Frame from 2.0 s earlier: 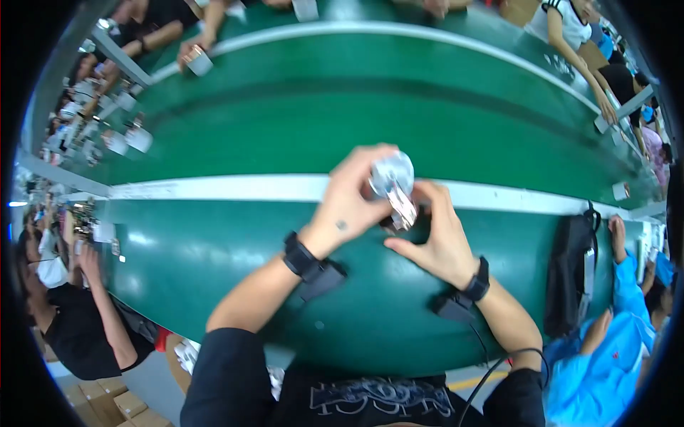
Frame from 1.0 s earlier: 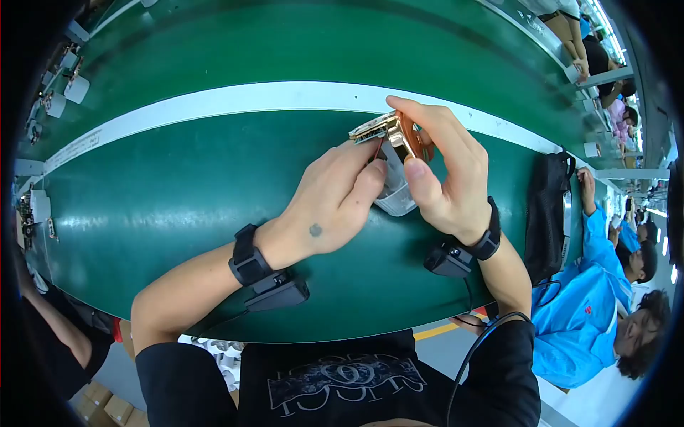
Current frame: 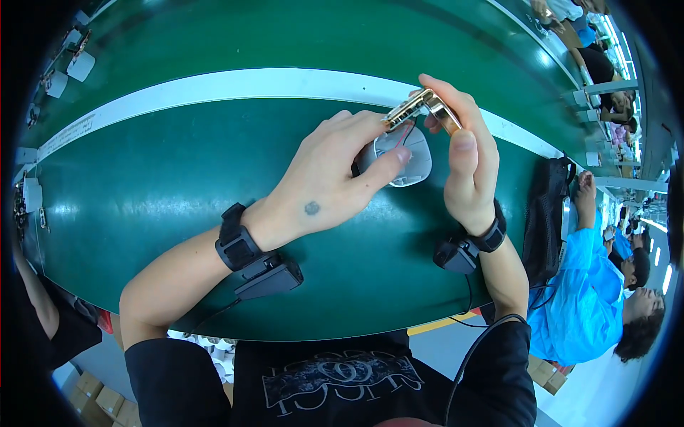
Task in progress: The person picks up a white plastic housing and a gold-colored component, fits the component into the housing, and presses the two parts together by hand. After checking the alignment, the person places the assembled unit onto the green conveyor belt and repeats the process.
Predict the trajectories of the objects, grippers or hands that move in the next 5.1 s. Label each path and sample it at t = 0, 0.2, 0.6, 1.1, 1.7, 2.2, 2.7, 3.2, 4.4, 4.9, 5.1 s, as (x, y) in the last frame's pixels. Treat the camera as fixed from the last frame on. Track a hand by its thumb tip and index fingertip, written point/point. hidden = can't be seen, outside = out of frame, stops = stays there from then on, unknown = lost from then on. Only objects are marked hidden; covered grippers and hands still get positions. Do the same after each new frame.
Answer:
white plastic housing: (400, 156) (395, 159) (397, 171) (404, 183) (408, 184) (408, 186) (398, 186) (404, 186) (420, 178) (417, 169) (430, 168)
gold cap component: (434, 109) (438, 115) (449, 149) (458, 172) (450, 173) (443, 172) (423, 181) (427, 181) (450, 162) (456, 145) (460, 147)
left hand: (408, 162)/(395, 139) (402, 157)/(393, 140) (402, 188)/(403, 132) (400, 215)/(409, 149) (400, 216)/(413, 150) (401, 217)/(413, 149) (397, 213)/(405, 153) (389, 209)/(405, 156) (396, 205)/(402, 149) (424, 176)/(419, 131) (428, 167)/(423, 143)
right hand: (459, 138)/(429, 82) (460, 143)/(432, 86) (422, 179)/(447, 109) (414, 214)/(456, 130) (403, 212)/(448, 130) (404, 211)/(442, 132) (394, 210)/(411, 144) (395, 201)/(417, 144) (432, 203)/(462, 123) (454, 185)/(474, 104) (456, 186)/(474, 104)

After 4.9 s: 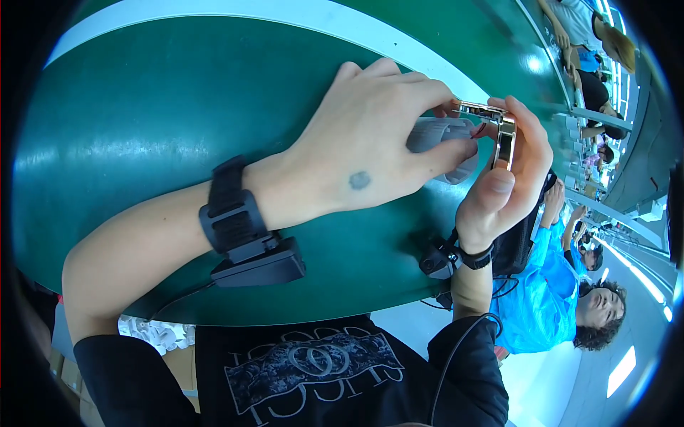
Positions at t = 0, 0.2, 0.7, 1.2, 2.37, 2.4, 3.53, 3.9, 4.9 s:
white plastic housing: (442, 145) (455, 149) (455, 162) (448, 163) (450, 165) (450, 164) (432, 165) (473, 135) (592, 69)
gold cap component: (503, 139) (505, 141) (505, 141) (505, 170) (503, 181) (504, 181) (469, 175) (486, 158) (604, 69)
left hand: (449, 156)/(454, 107) (455, 147)/(449, 119) (472, 157)/(453, 142) (444, 191)/(457, 132) (443, 195)/(461, 139) (444, 196)/(462, 139) (431, 200)/(454, 140) (466, 165)/(444, 148) outside
right hand: (511, 185)/(519, 103) (509, 185)/(519, 103) (512, 172)/(515, 106) (492, 200)/(511, 129) (454, 206)/(506, 136) (453, 206)/(507, 136) (418, 194)/(473, 133) (412, 190)/(447, 127) (494, 14)/(550, 0)

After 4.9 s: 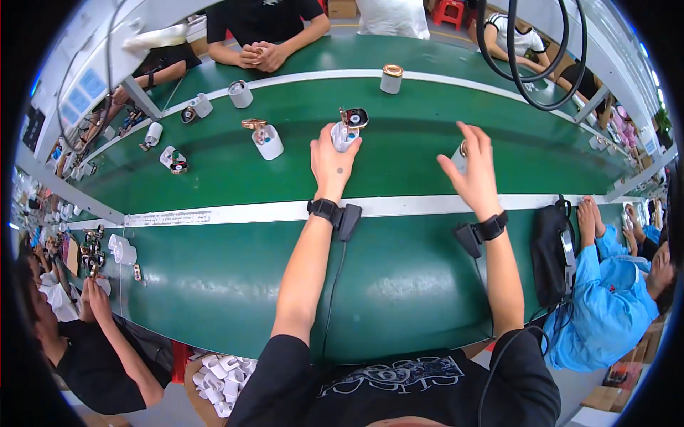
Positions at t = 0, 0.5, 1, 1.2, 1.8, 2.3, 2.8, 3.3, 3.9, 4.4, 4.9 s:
white plastic housing: (343, 137) (414, 197) (415, 211) (425, 220) (426, 226) (436, 242) (432, 239) (429, 239) (423, 237) (427, 238) (461, 161)
gold cap component: (354, 117) (435, 174) (414, 185) (414, 190) (432, 202) (455, 229) (452, 239) (447, 242) (434, 241) (436, 233) (468, 152)
white plastic housing: (268, 143) (268, 143) (268, 143) (268, 143) (268, 143) (268, 143) (268, 143) (268, 143) (268, 143) (268, 143) (366, 133)
gold cap component: (254, 126) (254, 126) (254, 126) (254, 126) (254, 126) (254, 126) hidden hidden hidden hidden (357, 115)
left hand: (352, 143)/(324, 122) (420, 212)/(414, 181) (420, 205)/(417, 192) (418, 207)/(422, 200) (422, 221)/(432, 211) (438, 229)/(442, 225) (436, 252)/(445, 228) (434, 253)/(442, 235) (438, 241)/(443, 234) (435, 233)/(436, 225) (374, 140)/(346, 117)
right hand: (449, 154)/(465, 121) (428, 169)/(420, 164) (419, 179)/(404, 174) (425, 182)/(408, 181) (436, 217)/(425, 206) (443, 231)/(445, 209) (439, 238)/(442, 218) (433, 242)/(435, 223) (423, 256)/(424, 227) (427, 248)/(421, 222) (455, 164)/(460, 138)

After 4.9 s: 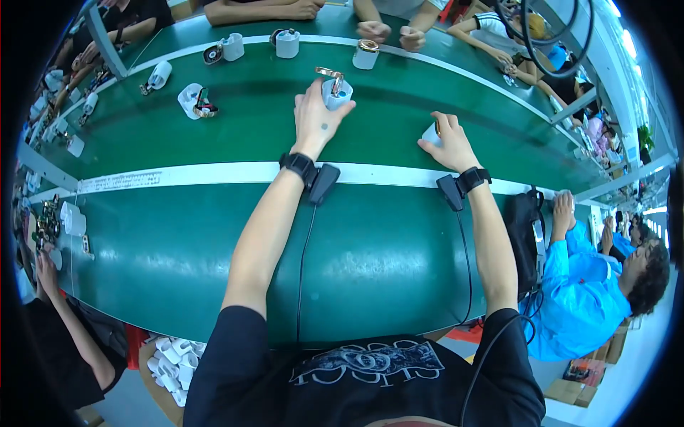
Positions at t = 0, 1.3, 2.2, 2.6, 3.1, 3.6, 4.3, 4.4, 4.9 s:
white plastic housing: (432, 136) (473, 147) (473, 147) (473, 147) (473, 147) (473, 147) (473, 147) (473, 147) hidden
gold cap component: (440, 127) (485, 138) (485, 138) (485, 138) (485, 138) (485, 138) (485, 138) (485, 138) hidden
white plastic housing: (337, 95) (372, 213) (377, 225) (380, 234) (383, 230) (390, 226) (386, 211) (381, 198) (424, 143)
gold cap component: (330, 75) (373, 198) (393, 214) (397, 222) (405, 227) (409, 227) (406, 224) (402, 206) (436, 134)
white plastic housing: (191, 100) (191, 100) (191, 100) (191, 100) (191, 100) (191, 100) (191, 100) (191, 100) (287, 87)
gold cap component: (205, 108) (205, 108) (205, 108) (205, 108) (205, 108) (205, 108) (205, 108) (205, 108) (313, 92)
left hand: (344, 104)/(317, 77) (389, 212)/(395, 200) (403, 234)/(402, 223) (402, 236)/(403, 214) (403, 256)/(400, 223) (403, 247)/(409, 217) (411, 227)/(403, 207) (405, 218)/(398, 203) (301, 103)/(278, 77)
right hand: (426, 137)/(433, 112) (402, 219)/(389, 172) (406, 231)/(401, 203) (407, 236)/(402, 207) (405, 237)/(404, 207) (404, 241)/(403, 208) (403, 241)/(394, 205) (397, 226)/(390, 193) (433, 128)/(443, 100)

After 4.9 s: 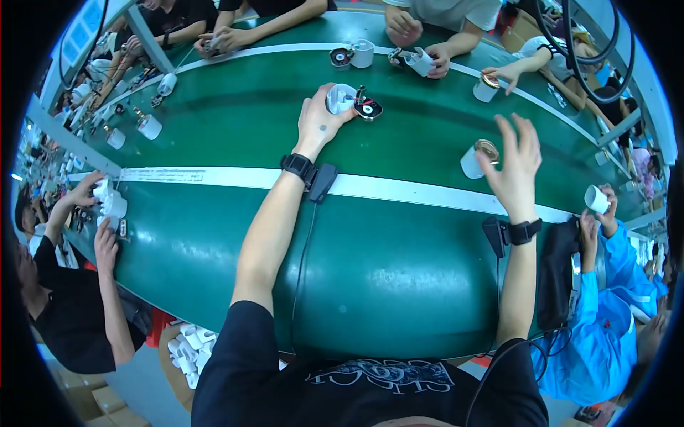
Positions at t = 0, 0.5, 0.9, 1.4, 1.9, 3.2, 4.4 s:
white plastic housing: (341, 100) (400, 182) (406, 205) (413, 209) (412, 230) (395, 231) (420, 159)
gold cap component: (368, 107) (430, 195) (435, 185) (428, 177) (426, 198) (425, 234) (435, 149)
white plastic housing: (150, 127) (150, 127) hidden hidden hidden hidden (178, 121)
gold cap component: (139, 113) (139, 113) hidden hidden hidden hidden (170, 108)
left hand: (355, 115)/(332, 86) (396, 203)/(396, 165) (423, 222)/(425, 191) (423, 215)/(427, 195) (428, 232)/(427, 226) (413, 249)/(421, 231) (194, 115)/(166, 120)
right hand: (487, 152)/(498, 124) (429, 210)/(432, 194) (452, 174)/(427, 185) (435, 201)/(462, 176) (423, 205)/(430, 183) (408, 246)/(410, 211) (406, 170)/(410, 131)

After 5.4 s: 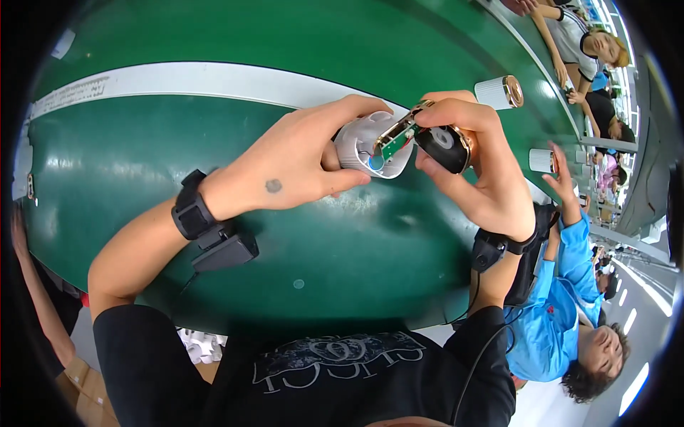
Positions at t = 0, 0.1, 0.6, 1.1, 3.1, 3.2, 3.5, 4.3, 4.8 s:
white plastic housing: (373, 145) (376, 151) (375, 167) (372, 173) (381, 180) (381, 180) (378, 179) (384, 185) (383, 184)
gold cap component: (442, 141) (441, 144) (409, 152) (412, 170) (423, 182) (424, 183) (416, 184) stops
left hand: (369, 184)/(375, 120) (376, 174)/(387, 123) (381, 159)/(394, 140) (380, 183)/(396, 147) (379, 200)/(405, 155) (379, 200)/(406, 155) (374, 199)/(406, 154) (368, 202)/(397, 159) (367, 202)/(398, 159)
right hand: (419, 188)/(419, 116) (415, 174)/(418, 107) (407, 195)/(398, 124) (408, 204)/(402, 141) (413, 221)/(405, 152) (413, 221)/(405, 152) (410, 222)/(402, 154) (405, 227)/(409, 151) (407, 227)/(408, 146)

